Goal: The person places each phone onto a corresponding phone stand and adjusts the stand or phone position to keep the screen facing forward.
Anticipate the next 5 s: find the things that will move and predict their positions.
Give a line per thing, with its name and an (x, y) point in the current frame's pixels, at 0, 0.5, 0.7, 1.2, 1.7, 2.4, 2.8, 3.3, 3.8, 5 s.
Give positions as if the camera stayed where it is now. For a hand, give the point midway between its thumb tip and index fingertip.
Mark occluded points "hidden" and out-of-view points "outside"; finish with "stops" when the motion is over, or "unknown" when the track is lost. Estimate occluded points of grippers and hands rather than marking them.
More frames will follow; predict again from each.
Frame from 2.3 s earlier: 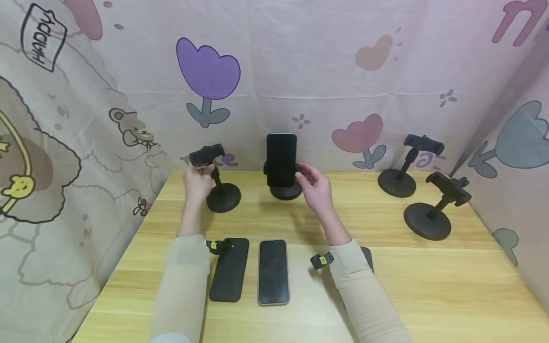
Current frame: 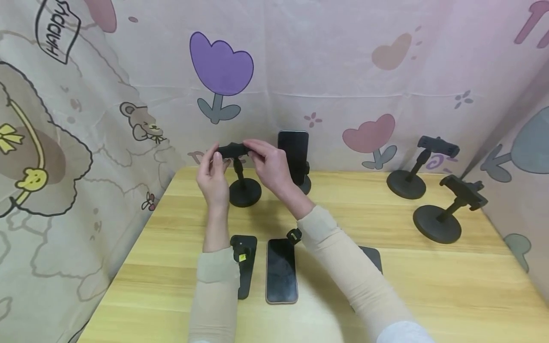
black phone stand: (240, 175) (241, 175) (242, 176) (243, 177) (244, 177) (242, 177) (242, 177) (242, 177) (242, 178) (254, 175)
phone in pink case: (281, 271) (281, 271) (281, 271) (281, 271) (281, 271) (281, 271) (283, 271) (283, 269) (284, 253) (300, 198)
left hand: (209, 148) (212, 148) (211, 148) (210, 149) (211, 149) (211, 149) (211, 150) (211, 150) (211, 149) (226, 146)
right hand: (240, 146) (240, 148) (242, 153) (256, 192) (261, 240) (263, 244) (270, 258) (271, 259) (271, 233) (306, 180)

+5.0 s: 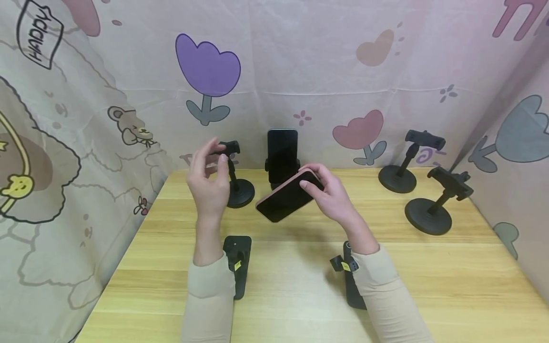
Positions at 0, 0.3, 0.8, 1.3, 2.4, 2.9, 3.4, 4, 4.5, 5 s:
phone in pink case: (289, 195) (290, 194) (295, 189) (295, 189) (293, 172) (292, 170) (292, 168) (293, 167) (291, 169) (288, 164)
left hand: (214, 147) (249, 157) (282, 175) (284, 177) (273, 167) (270, 167) (269, 163) (201, 146) (201, 152) (201, 153)
right hand: (296, 178) (298, 175) (302, 171) (303, 169) (295, 171) (293, 175) (290, 177) (292, 176) (291, 176) (288, 173)

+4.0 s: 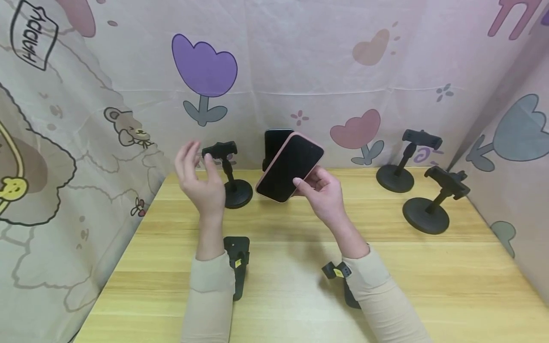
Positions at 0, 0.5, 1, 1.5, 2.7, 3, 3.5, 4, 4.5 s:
black phone stand: (231, 176) (230, 177) (229, 178) (225, 180) stops
phone in pink case: (290, 168) (289, 169) (285, 165) (260, 136) (221, 122) stops
right hand: (290, 176) (288, 176) (286, 173) (259, 145) (224, 126) stops

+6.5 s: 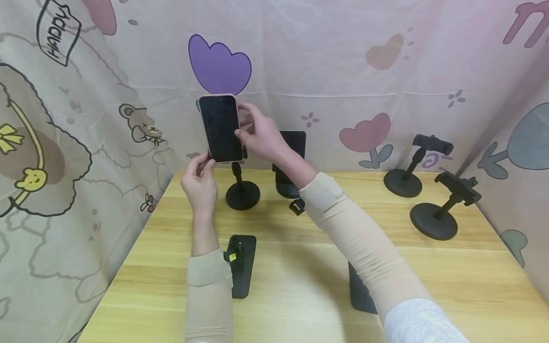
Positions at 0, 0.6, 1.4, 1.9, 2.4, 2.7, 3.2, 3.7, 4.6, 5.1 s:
phone in pink case: (221, 129) (222, 130) (223, 130) (222, 131) (224, 133) (223, 134) (225, 134) (225, 141) stops
right hand: (229, 115) (223, 103) (225, 105) (223, 106) (226, 109) (227, 110) (227, 111) (229, 118) stops

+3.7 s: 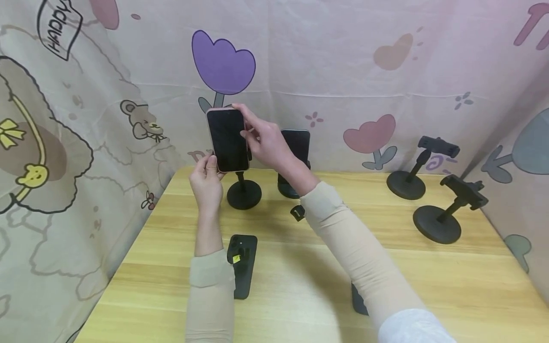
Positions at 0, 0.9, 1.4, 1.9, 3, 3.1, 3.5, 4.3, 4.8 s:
phone in pink case: (228, 140) (228, 142) (230, 143) (230, 145) stops
right hand: (233, 116) (232, 119) (233, 120) (233, 122) (232, 127) (232, 127) (232, 130) (234, 124) (270, 132)

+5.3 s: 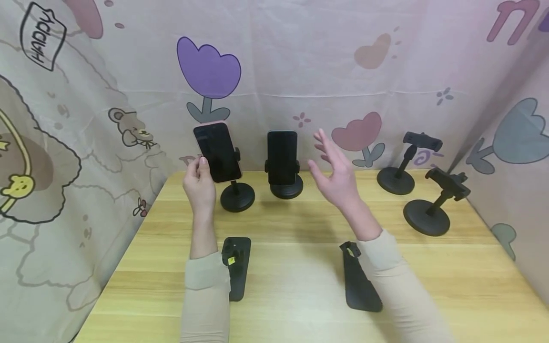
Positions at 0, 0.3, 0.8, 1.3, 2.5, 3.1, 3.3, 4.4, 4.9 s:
black phone stand: (405, 163) (405, 163) (405, 163) (407, 159) (378, 166) (352, 170) (343, 172) (331, 175) (330, 177)
left hand: (196, 158) (197, 158) (196, 158) (197, 158) (196, 158) (196, 157) (196, 158) (190, 151) (285, 149)
right hand: (310, 144) (343, 148) (379, 158) (409, 154) (382, 151) (352, 156) (342, 158) (326, 164) (326, 165)

